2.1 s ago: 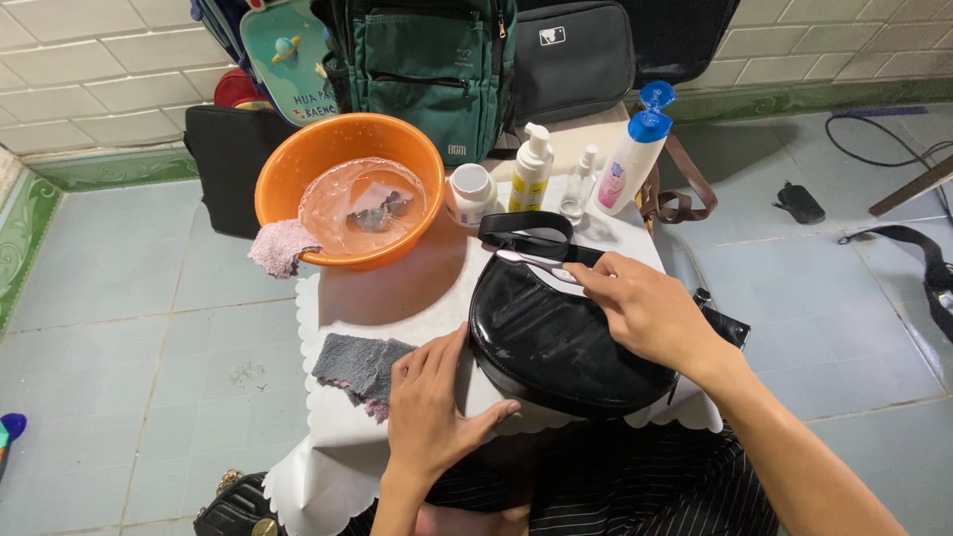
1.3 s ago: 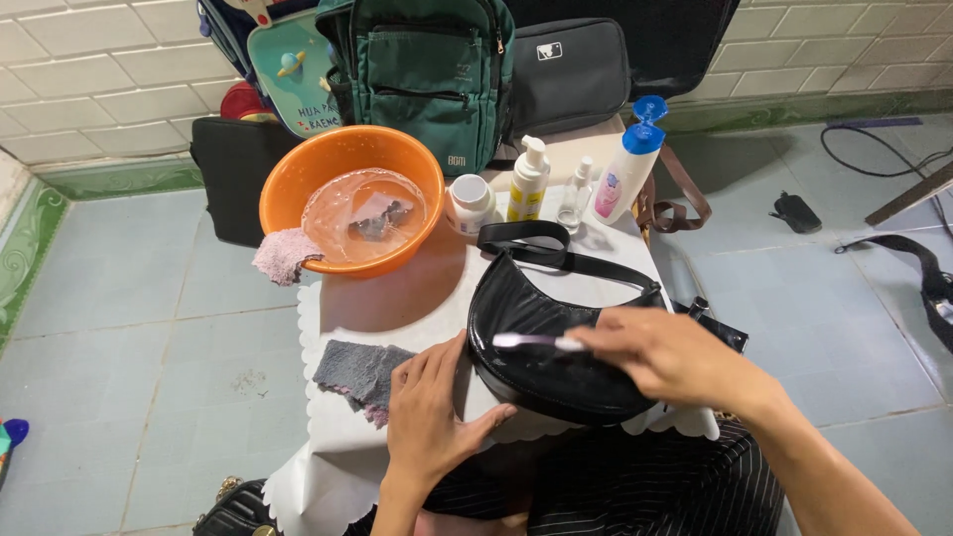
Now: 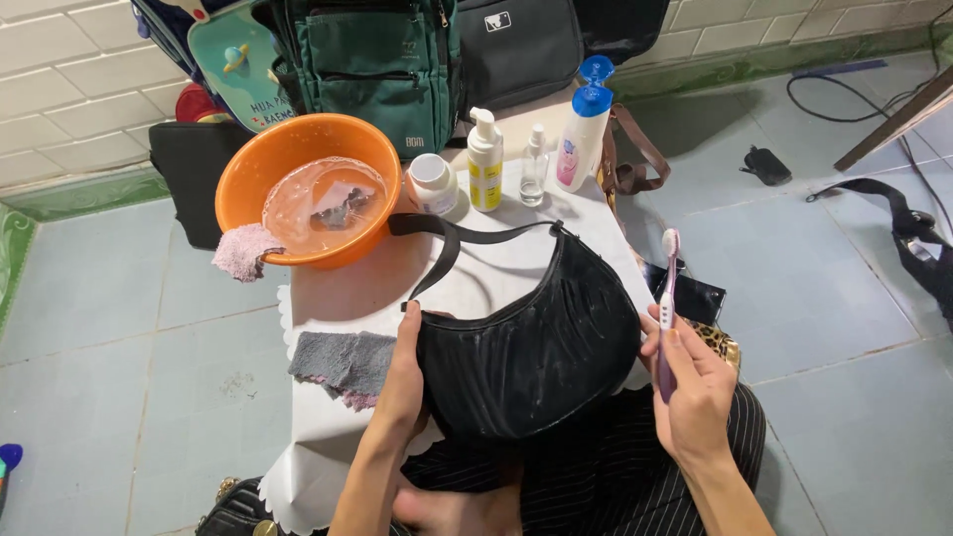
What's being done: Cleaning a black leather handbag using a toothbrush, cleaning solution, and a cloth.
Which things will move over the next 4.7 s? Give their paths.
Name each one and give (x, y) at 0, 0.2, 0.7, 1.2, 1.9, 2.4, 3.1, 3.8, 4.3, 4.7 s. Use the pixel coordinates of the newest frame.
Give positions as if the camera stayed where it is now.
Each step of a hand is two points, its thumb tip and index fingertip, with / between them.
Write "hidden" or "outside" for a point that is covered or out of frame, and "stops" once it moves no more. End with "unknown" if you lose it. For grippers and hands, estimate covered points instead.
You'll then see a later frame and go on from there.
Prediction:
black leather handbag: (530, 357) (518, 344) (504, 330) (494, 319) stops
purple and white toothbrush: (667, 308) (649, 285) (552, 410) (597, 358) (547, 414) (523, 358) (470, 360) (577, 344) (562, 412) (589, 399)
left hand: (412, 309)/(455, 318) (393, 314)/(437, 318) (379, 313)/(416, 317) (372, 304)/(402, 310) (396, 324)/(413, 308) (420, 339)/(407, 302) stops
right hand: (673, 336)/(655, 312) (654, 314)/(639, 289) (593, 425)/(579, 383) (601, 415)/(588, 371) (582, 435)/(573, 386) (562, 411)/(539, 345) (514, 391)/(503, 347) (587, 416)/(575, 373) (599, 463)/(585, 425) (604, 473)/(595, 435)

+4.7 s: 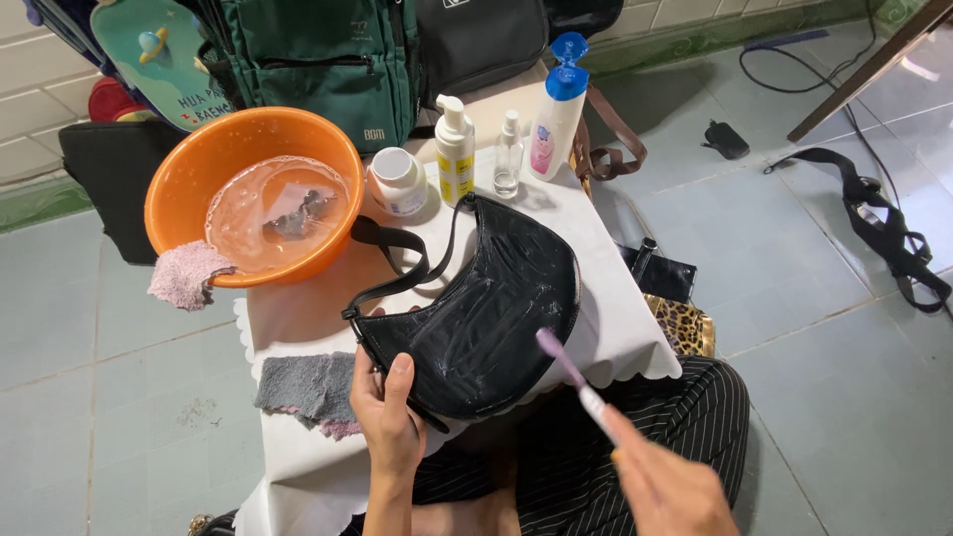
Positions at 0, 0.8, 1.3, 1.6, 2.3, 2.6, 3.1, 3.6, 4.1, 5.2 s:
purple and white toothbrush: (590, 398) (484, 370) (539, 306) (560, 276) (527, 276) (543, 252) (510, 245) (543, 304) (553, 329) (529, 341)
right hand: (612, 473)/(599, 436) (527, 410)/(512, 360) (559, 369)/(541, 323) (570, 342)/(551, 298) (558, 317)/(539, 280) (554, 305)/(539, 270) (535, 291)/(518, 260) (580, 344)/(557, 303) (603, 361)/(576, 316) (582, 380)/(543, 335)

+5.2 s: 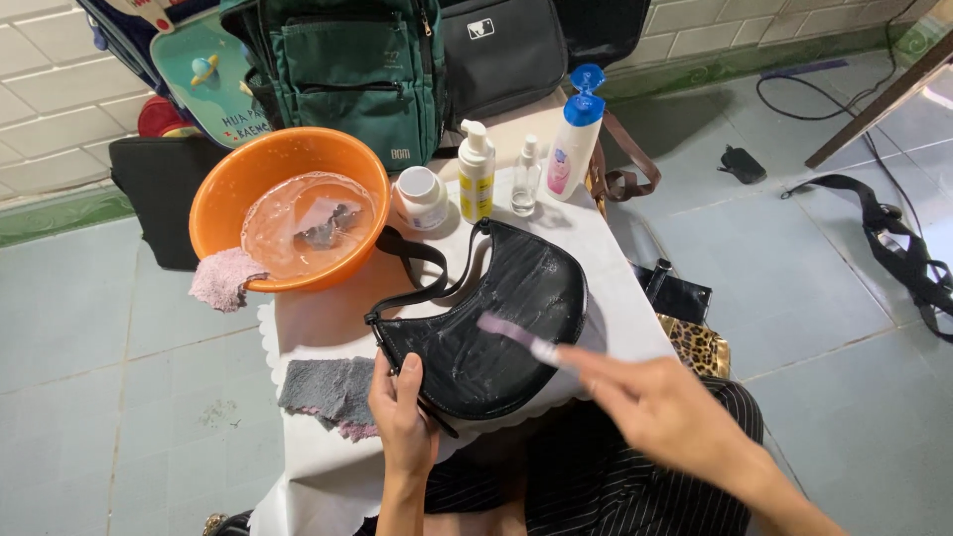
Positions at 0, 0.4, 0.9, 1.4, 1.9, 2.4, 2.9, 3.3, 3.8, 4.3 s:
purple and white toothbrush: (541, 348) (549, 322) (531, 323) (505, 359) (521, 392) (568, 417) (579, 417) (610, 350) (544, 420) (507, 414)
right hand: (592, 388)/(554, 343) (588, 372)/(558, 332) (545, 380)/(527, 342) (538, 419)/(513, 373) (568, 442)/(536, 392) (626, 435)/(604, 387) (644, 450)/(623, 401) (639, 413)/(623, 363) (603, 439)/(586, 388) (559, 453)/(536, 397)

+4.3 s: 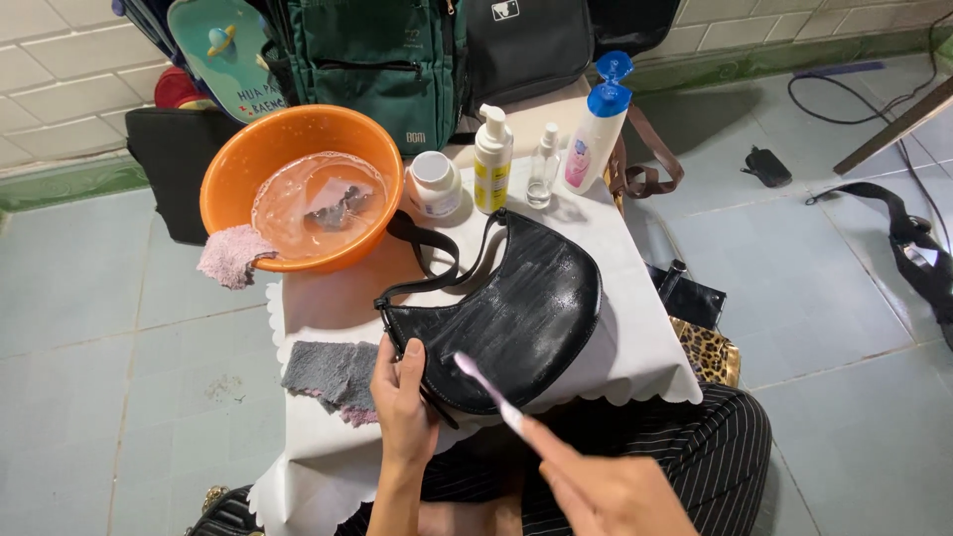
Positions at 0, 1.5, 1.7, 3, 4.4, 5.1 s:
purple and white toothbrush: (511, 414) (605, 361) (576, 320) (527, 357) (488, 409) (522, 420)
right hand: (561, 457)/(541, 399) (653, 404)/(643, 358) (614, 362)/(605, 323) (538, 424)/(528, 374) (535, 453)/(522, 407) (562, 474)/(550, 428)

